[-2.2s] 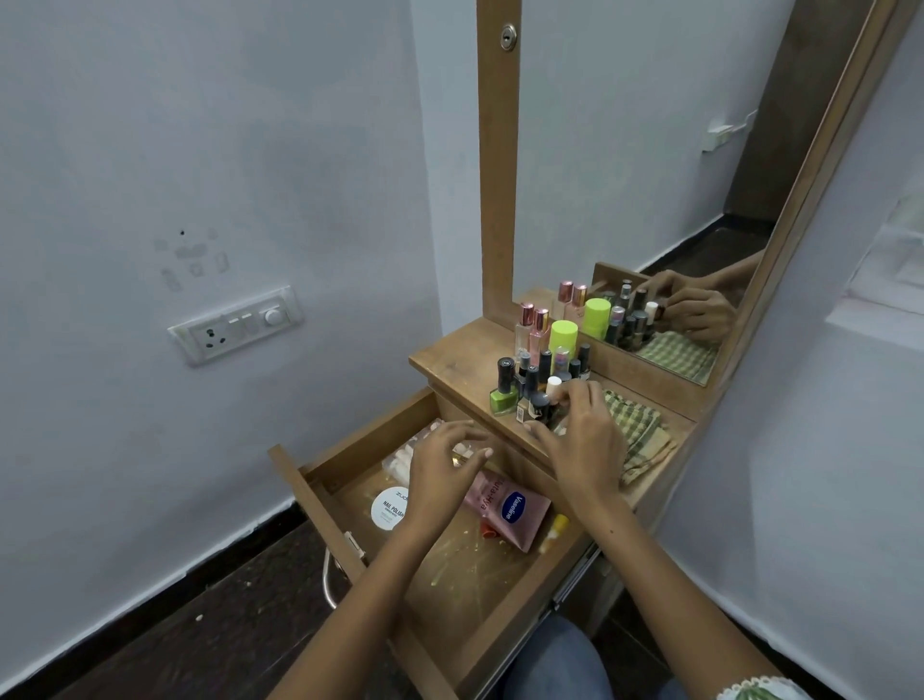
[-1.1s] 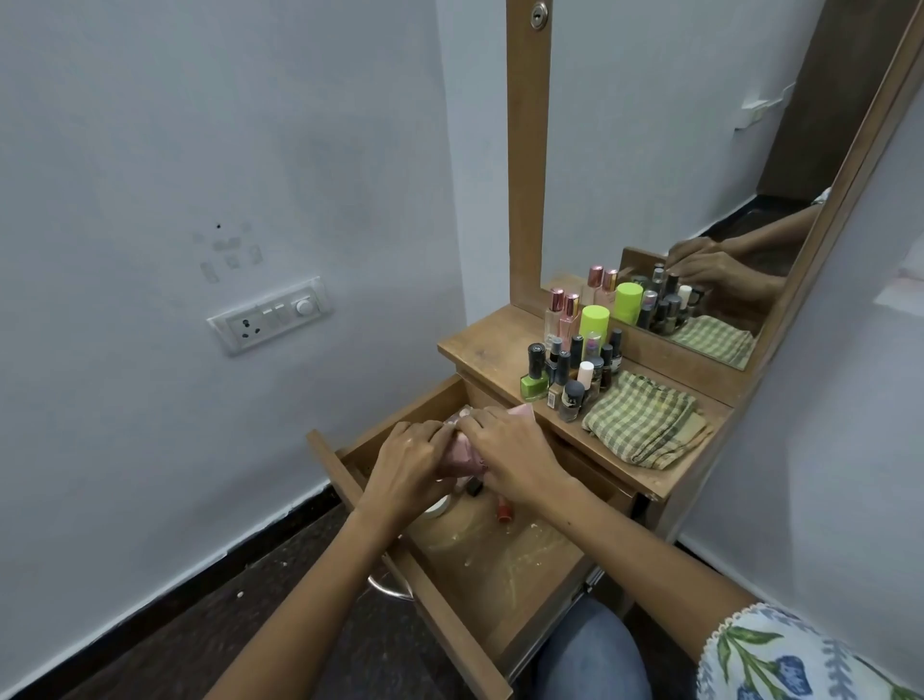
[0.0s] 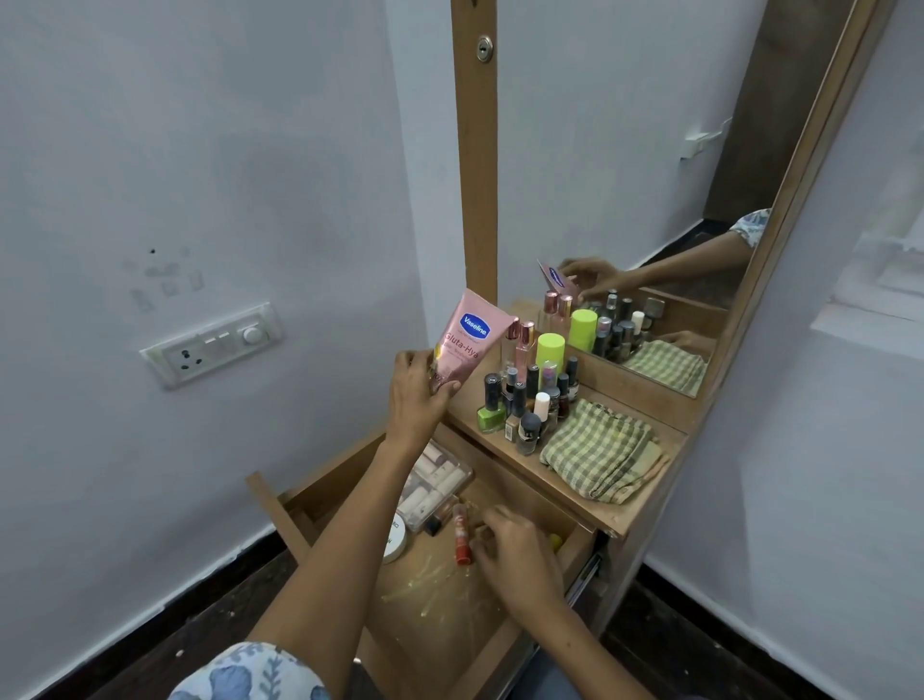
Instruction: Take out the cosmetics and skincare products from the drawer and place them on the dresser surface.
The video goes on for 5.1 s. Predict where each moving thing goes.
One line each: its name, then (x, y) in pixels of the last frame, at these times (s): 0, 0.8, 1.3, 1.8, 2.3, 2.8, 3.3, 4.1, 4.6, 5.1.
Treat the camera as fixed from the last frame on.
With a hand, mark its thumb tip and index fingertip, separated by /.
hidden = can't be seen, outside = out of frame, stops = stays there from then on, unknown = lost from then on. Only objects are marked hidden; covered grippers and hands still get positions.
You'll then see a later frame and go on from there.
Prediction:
pink Vaseline lotion tube: (468, 339) (476, 320) stops
pink and red lip balm: (461, 534) (461, 534) (461, 534) (461, 534) (461, 534) (449, 521) (421, 496) (401, 479) (404, 479) (479, 433)
beige makeup bottle with black cap: (439, 520) (439, 520) (439, 520) (439, 520) (439, 520) (439, 520) (439, 520) (439, 526) (461, 526) (531, 459)
small slim gold bottle: (433, 361) (455, 354) (456, 358) (464, 358) stops
left hand: (457, 380)/(432, 356) (484, 353)/(451, 339) (484, 362)/(447, 343) (485, 364)/(456, 343) (437, 495)/(436, 478) (429, 497)/(433, 506) (428, 496)/(435, 493) (410, 487)/(407, 468) (415, 487)/(409, 470) (489, 438)/(481, 428)
right hand: (469, 531)/(467, 514) (470, 530)/(468, 510) (469, 529)/(469, 511) (468, 527)/(469, 516) (472, 534)/(470, 521) (456, 518)/(458, 523) (434, 516)/(438, 496) (449, 526)/(439, 500) (468, 518)/(461, 507) (519, 466)/(539, 435)

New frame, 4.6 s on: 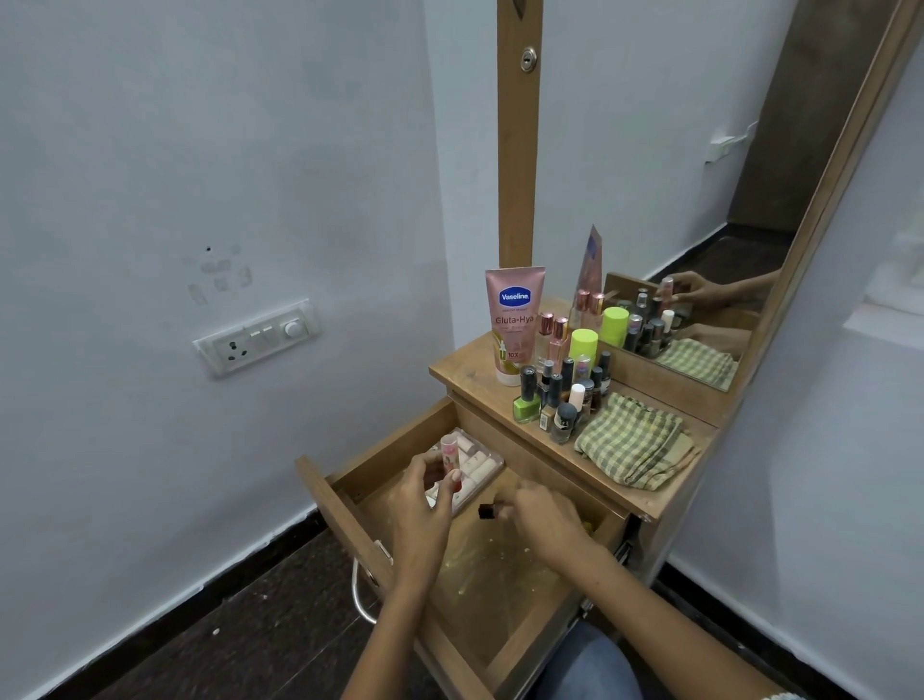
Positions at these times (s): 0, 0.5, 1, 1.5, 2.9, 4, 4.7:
pink and red lip balm: (450, 459) (518, 419) (542, 403) stops
beige makeup bottle with black cap: (495, 511) (568, 446) (578, 429) (550, 448) (575, 423) stops
yellow lip balm tube: (582, 534) (582, 534) (582, 534) (582, 534) (582, 534) hidden (531, 463)
left hand: (457, 469)/(452, 453) (527, 425)/(519, 416) (547, 418)/(542, 405) (546, 459)/(547, 450) (543, 468)/(543, 453) (561, 537)/(553, 541) (533, 493)/(521, 463)
right hand: (505, 502)/(497, 492) (557, 451)/(577, 422) (569, 429)/(585, 414) (567, 452)/(576, 444) (566, 426)/(595, 406) (586, 513)/(591, 505) (530, 465)/(536, 448)

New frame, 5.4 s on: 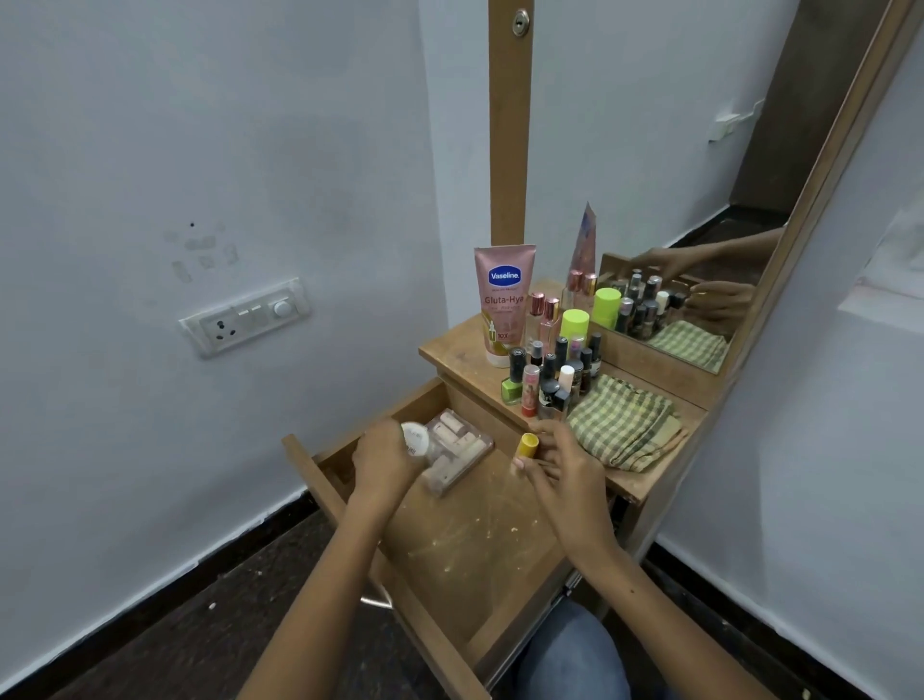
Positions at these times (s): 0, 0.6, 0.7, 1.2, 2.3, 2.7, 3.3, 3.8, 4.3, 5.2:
yellow lip balm tube: (524, 453) (536, 432) (538, 429) (560, 402) (610, 346) (612, 349) stops
round white jar: (413, 440) (478, 369) (487, 368) stops
clear plastic case of beige pieces: (452, 450) (452, 450) (452, 450) (452, 450) (452, 450) (452, 450) (452, 450) (444, 446) (442, 446) (431, 344)
left hand: (433, 448)/(410, 429) (486, 381)/(474, 360) (487, 383)/(484, 363) (531, 411)/(525, 386) (560, 399)/(547, 370) (558, 409)/(542, 372) (476, 432)/(452, 398) (444, 484)/(421, 450) (459, 481)/(417, 450) (445, 380)/(415, 362)
right hand: (522, 458)/(528, 428) (533, 433)/(542, 414) (534, 431)/(547, 411) (569, 415)/(584, 404) (609, 363)/(617, 369) (609, 367)/(618, 370) (584, 386)/(580, 383) (464, 481)/(463, 455) (466, 480)/(466, 456) (453, 374)/(439, 357)

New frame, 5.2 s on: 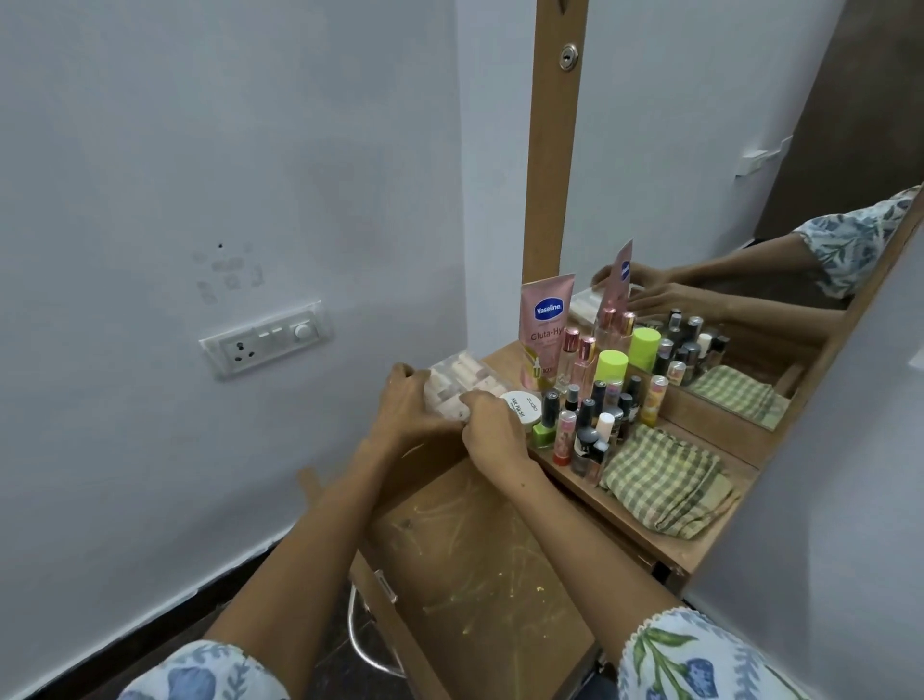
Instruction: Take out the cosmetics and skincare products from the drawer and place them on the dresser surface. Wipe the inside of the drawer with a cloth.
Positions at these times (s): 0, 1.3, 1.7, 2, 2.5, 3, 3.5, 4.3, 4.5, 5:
clear plastic case of beige pieces: (462, 385) (486, 372) (484, 368) (489, 375) stops
green checkered cloth: (667, 482) (667, 482) (667, 482) (667, 482) (667, 482) (667, 472) (678, 486) (416, 519) (426, 559) (416, 518)
left hand: (473, 421)/(439, 398) (489, 430)/(468, 386) (483, 452)/(478, 406) (486, 481)/(471, 430) (634, 564)/(606, 487) (661, 570)/(634, 494) (653, 596)/(639, 514) (392, 586)/(365, 522) (399, 591)/(363, 518) (384, 579)/(367, 522)
right hand: (480, 414)/(465, 394) (466, 383)/(504, 372) (463, 371)/(509, 361) (478, 404)/(479, 400) (703, 492)/(688, 488) (638, 499)/(653, 453) (654, 523)/(652, 503) (448, 539)/(427, 526) (469, 564)/(435, 553) (416, 536)/(395, 503)

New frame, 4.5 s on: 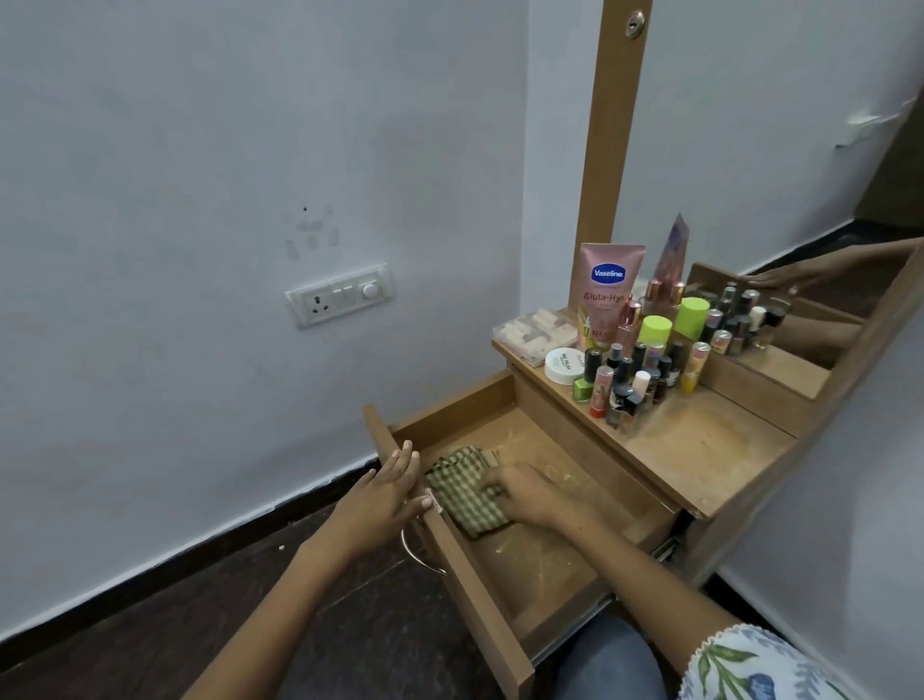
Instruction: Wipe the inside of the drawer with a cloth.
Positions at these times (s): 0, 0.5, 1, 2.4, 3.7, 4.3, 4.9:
green checkered cloth: (468, 489) (461, 455) (476, 492) (505, 490) (449, 465) (512, 498) (494, 496)
left hand: (445, 497)/(417, 445) (432, 490)/(420, 448) (427, 489)/(418, 447) (428, 489)/(414, 451) (435, 501)/(417, 455) (455, 532)/(433, 479) (457, 540)/(436, 482)
right hand: (505, 496)/(476, 485) (461, 470)/(444, 441) (491, 508)/(463, 481) (506, 518)/(483, 474) (454, 492)/(421, 466) (532, 514)/(510, 496) (500, 519)/(489, 490)

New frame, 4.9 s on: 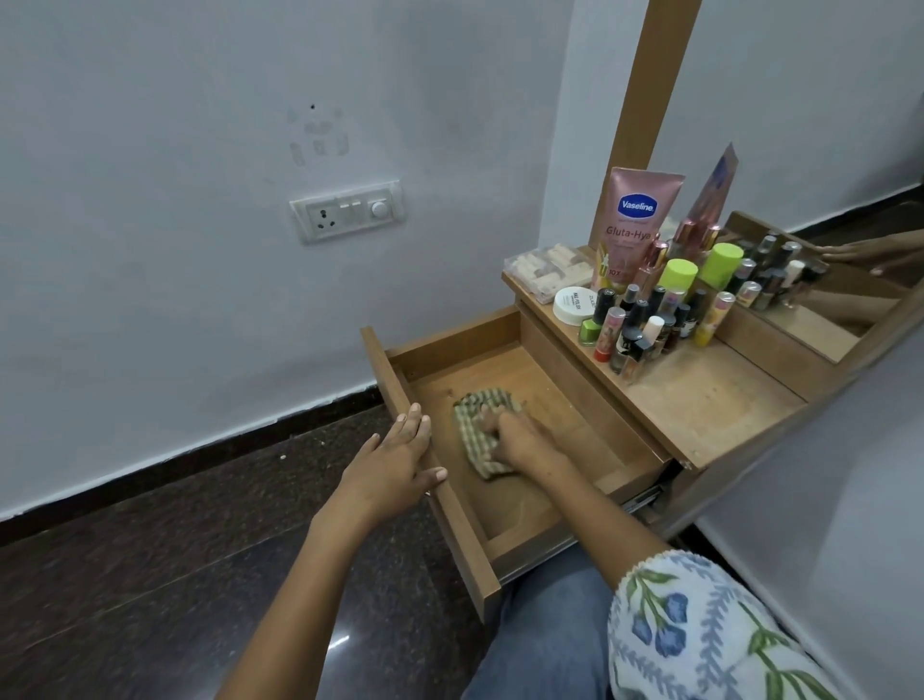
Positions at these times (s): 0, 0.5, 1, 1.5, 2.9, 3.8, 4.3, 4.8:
green checkered cloth: (485, 429) (499, 460) (539, 402) (566, 447) (441, 388) (507, 469) (554, 447) (479, 473)
right hand: (488, 451)/(481, 423) (496, 485)/(480, 450) (517, 413)/(525, 392) (535, 447)/(557, 426) (432, 419)/(415, 392) (515, 480)/(505, 471) (568, 455)/(559, 443) (482, 493)/(467, 456)

